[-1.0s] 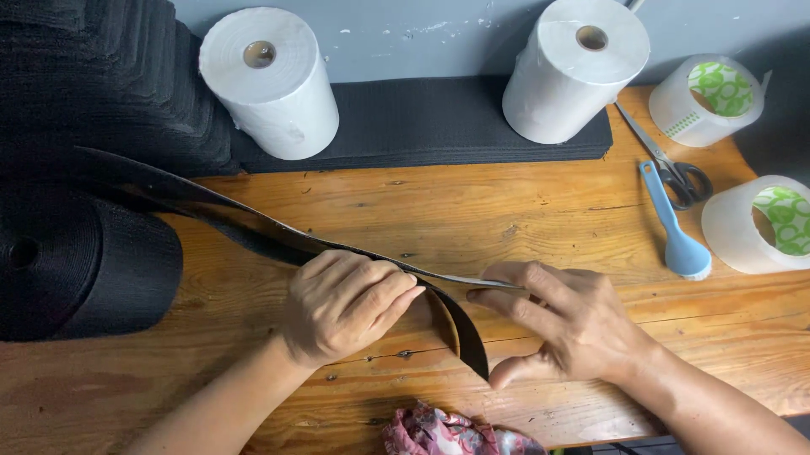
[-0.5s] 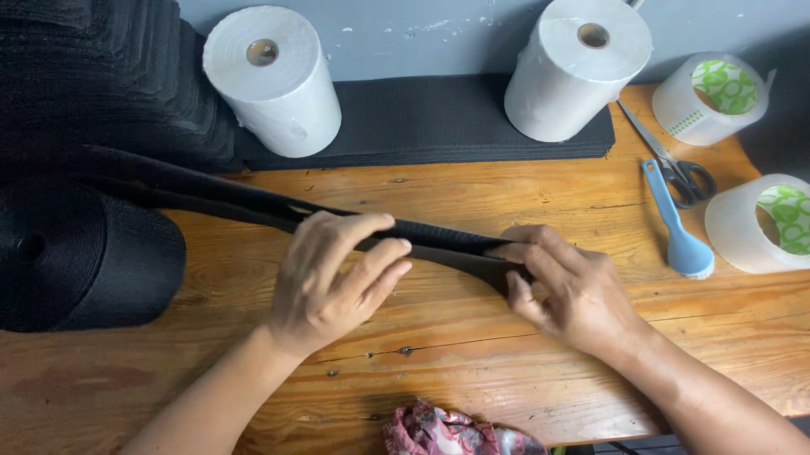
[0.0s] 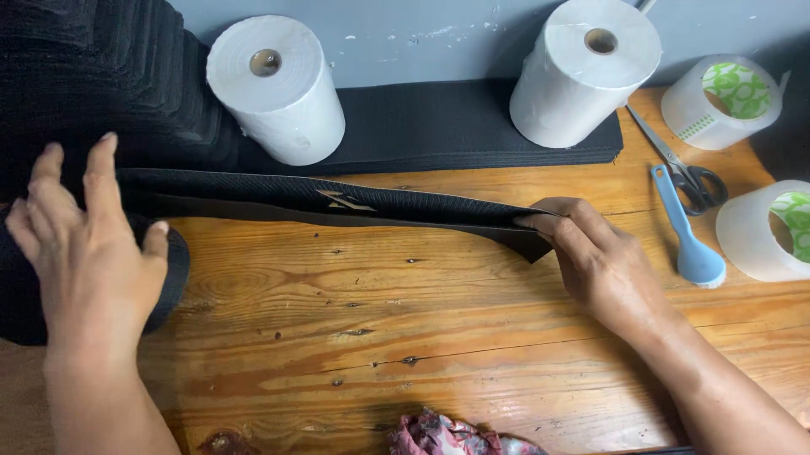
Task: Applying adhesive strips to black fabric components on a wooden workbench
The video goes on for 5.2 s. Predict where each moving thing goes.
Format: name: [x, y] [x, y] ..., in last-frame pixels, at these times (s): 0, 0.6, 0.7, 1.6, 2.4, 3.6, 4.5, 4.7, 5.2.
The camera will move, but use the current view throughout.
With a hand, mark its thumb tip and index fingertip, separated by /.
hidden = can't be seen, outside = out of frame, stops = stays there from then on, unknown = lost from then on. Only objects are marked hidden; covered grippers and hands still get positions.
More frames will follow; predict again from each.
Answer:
pair of long black fabric strips: [335, 205] [333, 203] [333, 204] [345, 206] [356, 203] [374, 205] [363, 210] stops
left hand: [158, 232]/[104, 141] [115, 232]/[93, 179] [108, 242]/[97, 184] [150, 196]/[155, 180] [196, 179]/[193, 180] [188, 188]/[182, 189] [174, 184]/[162, 183] [178, 184]/[168, 184] [183, 184]/[164, 183]
right hand: [566, 237]/[527, 219] [562, 220]/[537, 208] [567, 217]/[540, 207] [563, 220]/[540, 208] [565, 218]/[541, 207] [563, 205]/[566, 190] [553, 220]/[594, 191] [551, 218]/[595, 194] [554, 217]/[590, 203]

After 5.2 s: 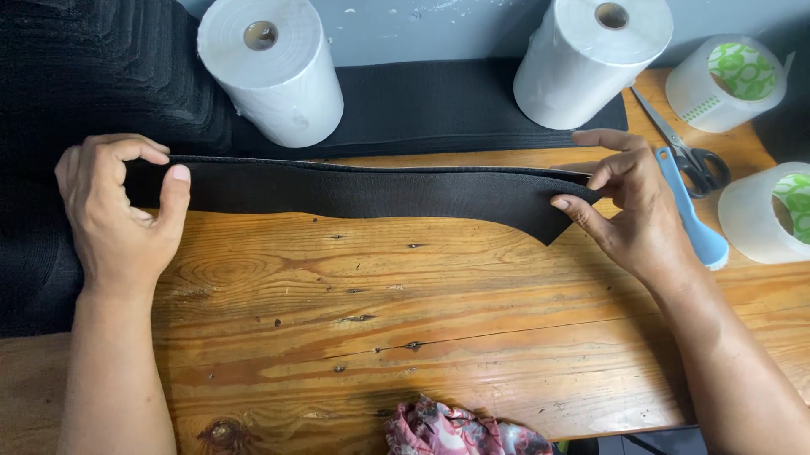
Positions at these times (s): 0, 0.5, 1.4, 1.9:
pair of long black fabric strips: [370, 191] [368, 185] [368, 176] [365, 174]
left hand: [175, 166]/[154, 164] [177, 167]/[153, 161] [162, 156]/[178, 158] [154, 152]/[177, 159]
right hand: [561, 199]/[599, 183] [561, 194]/[593, 185] [574, 187]/[587, 187] [584, 182]/[595, 184]

